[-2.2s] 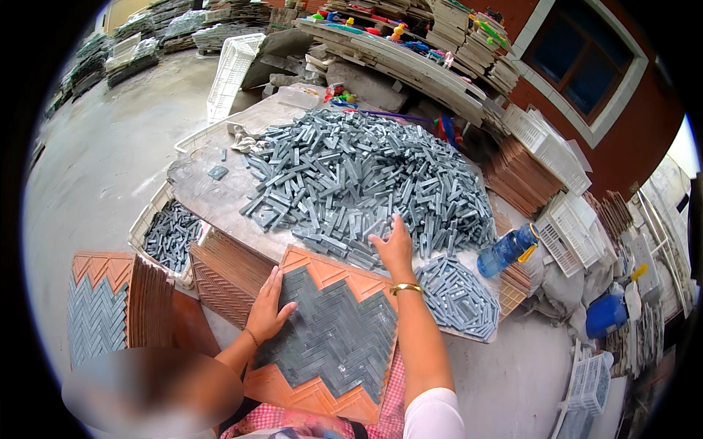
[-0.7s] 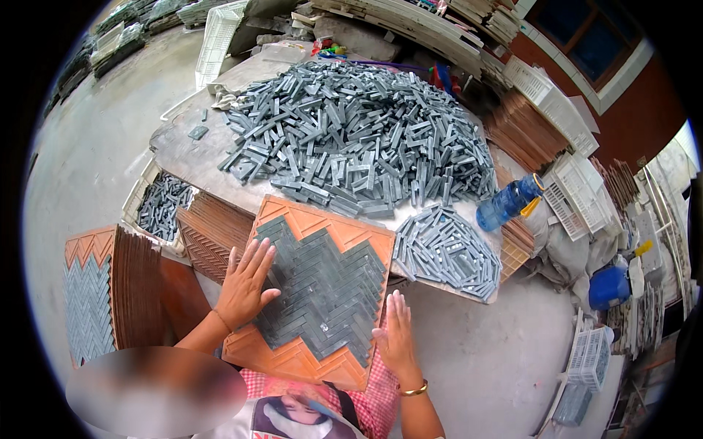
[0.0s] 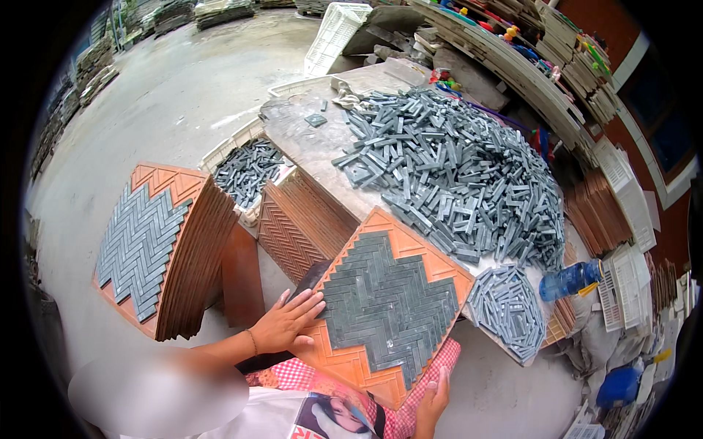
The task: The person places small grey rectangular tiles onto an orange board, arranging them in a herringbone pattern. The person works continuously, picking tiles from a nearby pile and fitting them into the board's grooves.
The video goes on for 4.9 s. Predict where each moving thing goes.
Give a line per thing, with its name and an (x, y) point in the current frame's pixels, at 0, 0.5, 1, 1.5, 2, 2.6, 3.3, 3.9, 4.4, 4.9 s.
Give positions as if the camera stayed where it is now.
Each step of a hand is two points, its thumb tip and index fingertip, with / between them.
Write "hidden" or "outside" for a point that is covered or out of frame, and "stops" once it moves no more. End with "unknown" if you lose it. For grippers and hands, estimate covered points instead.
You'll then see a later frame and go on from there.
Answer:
orange herringbone mould board with a dusty back: (242, 277) (242, 277) (242, 277) (242, 277) (242, 277) (242, 277) (242, 277) (247, 279) (239, 281) (193, 203)
left hand: (314, 344)/(320, 303) (323, 313)/(315, 303) (381, 303)/(381, 262) (426, 367)/(441, 329) (377, 317)/(388, 283) (307, 275)/(308, 256) (303, 271)/(295, 252) (253, 303)/(248, 299) (234, 334)/(232, 326) (196, 305)/(208, 281)
right hand: (431, 381)/(442, 369) (439, 377)/(450, 367) (439, 368)/(447, 356) (444, 379)/(452, 368) (471, 394)/(475, 385) (459, 382)/(460, 377) (461, 379)/(463, 376) (459, 373)/(460, 370) (475, 374)/(477, 370) (456, 313)/(453, 304)

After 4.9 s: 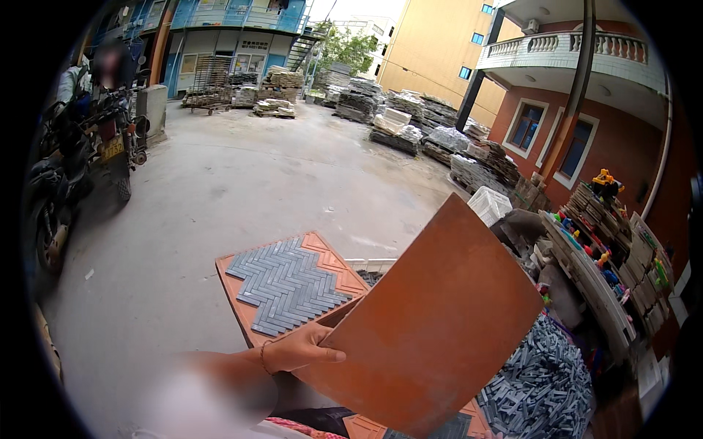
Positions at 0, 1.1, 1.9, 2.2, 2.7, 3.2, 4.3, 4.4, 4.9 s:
orange herringbone mould board with a dusty back: (431, 320) (425, 435) (536, 382) (539, 378) (536, 380) (433, 437) outside (415, 438) outside
left hand: (344, 360)/(355, 353) (375, 404)/(368, 410) (517, 327)/(505, 348) (524, 322)/(516, 343) (520, 322)/(512, 343) (404, 391)/(392, 402) (395, 401)/(388, 395) (427, 396)/(432, 389) (443, 393)/(451, 384)
right hand: outside outside (575, 429)/outside (578, 425)/outside (578, 426)/outside outside outside outside (464, 437)/(478, 432)

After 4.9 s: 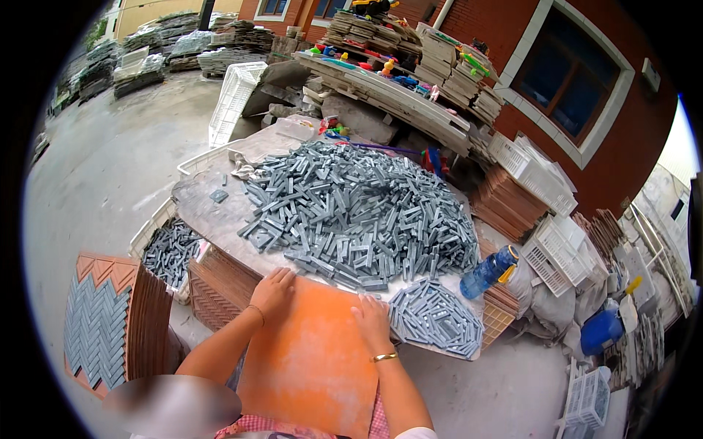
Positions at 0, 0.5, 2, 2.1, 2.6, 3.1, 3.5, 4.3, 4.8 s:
orange herringbone mould board with a bright back: hidden hidden hidden hidden hidden hidden (389, 177) (308, 345) (309, 343)
orange herringbone mould board with a dusty back: (313, 357) (313, 357) (307, 353) (311, 354) (309, 355) (313, 350) (371, 231) hidden hidden
left hand: (291, 289)/(292, 274) (287, 299)/(285, 276) (268, 299)/(273, 303) (268, 300)/(273, 304) (268, 306)/(272, 304) (274, 331)/(276, 328) (269, 257)/(277, 241) (257, 327)/(269, 318) (289, 320)/(292, 287)
right hand: (353, 310)/(361, 296) (352, 318)/(365, 301) (367, 337)/(355, 338) (373, 337)/(357, 337) (360, 332)/(354, 331) (356, 362)/(355, 352) (416, 303)/(423, 281) (365, 357)/(358, 344) (347, 334)/(363, 306)

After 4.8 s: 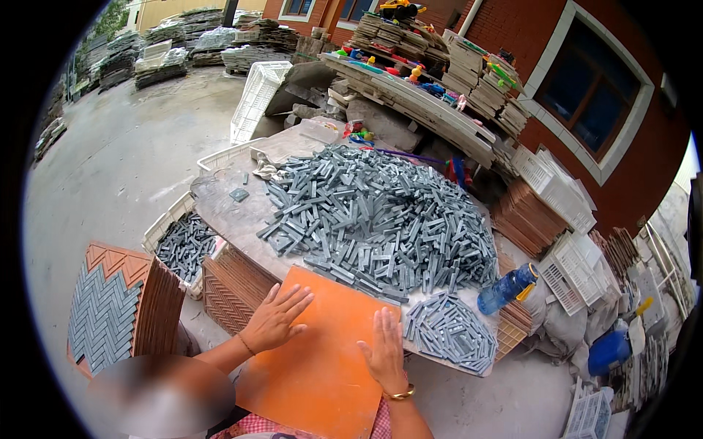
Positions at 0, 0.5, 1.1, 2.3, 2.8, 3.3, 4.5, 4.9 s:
orange herringbone mould board with a bright back: (320, 351) (320, 351) (377, 251) (370, 230) stops
left hand: (301, 327)/(307, 295) (259, 392)/(248, 355) (291, 230)/(290, 195) (316, 342)/(322, 309) (318, 340)/(322, 308) (304, 380)/(309, 347) (325, 374)/(336, 345) (317, 376)/(320, 347)
right hand: (358, 344)/(376, 318) (363, 418)/(381, 399) (462, 296)/(469, 273) (327, 346)/(343, 313) (360, 343)/(383, 318) (405, 398)/(410, 388) (357, 387)/(355, 384) (328, 394)/(330, 397)

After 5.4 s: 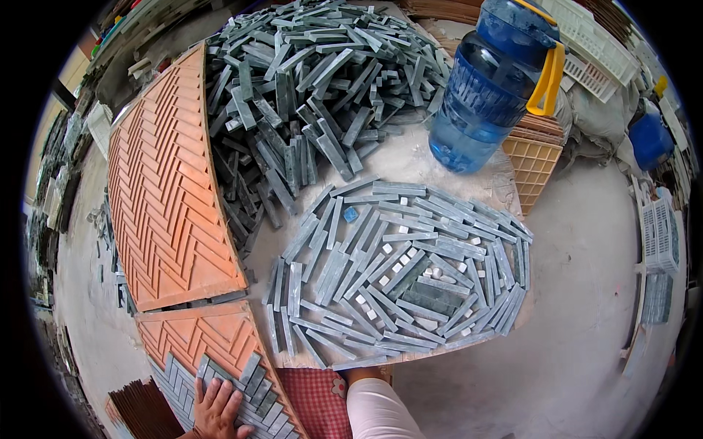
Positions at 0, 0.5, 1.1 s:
left hand: (252, 427)/(234, 390) (258, 432)/(239, 392) (262, 418)/(248, 381)
right hand: (351, 340)/(357, 337) (355, 336)/(358, 331) (379, 373)/(377, 362)

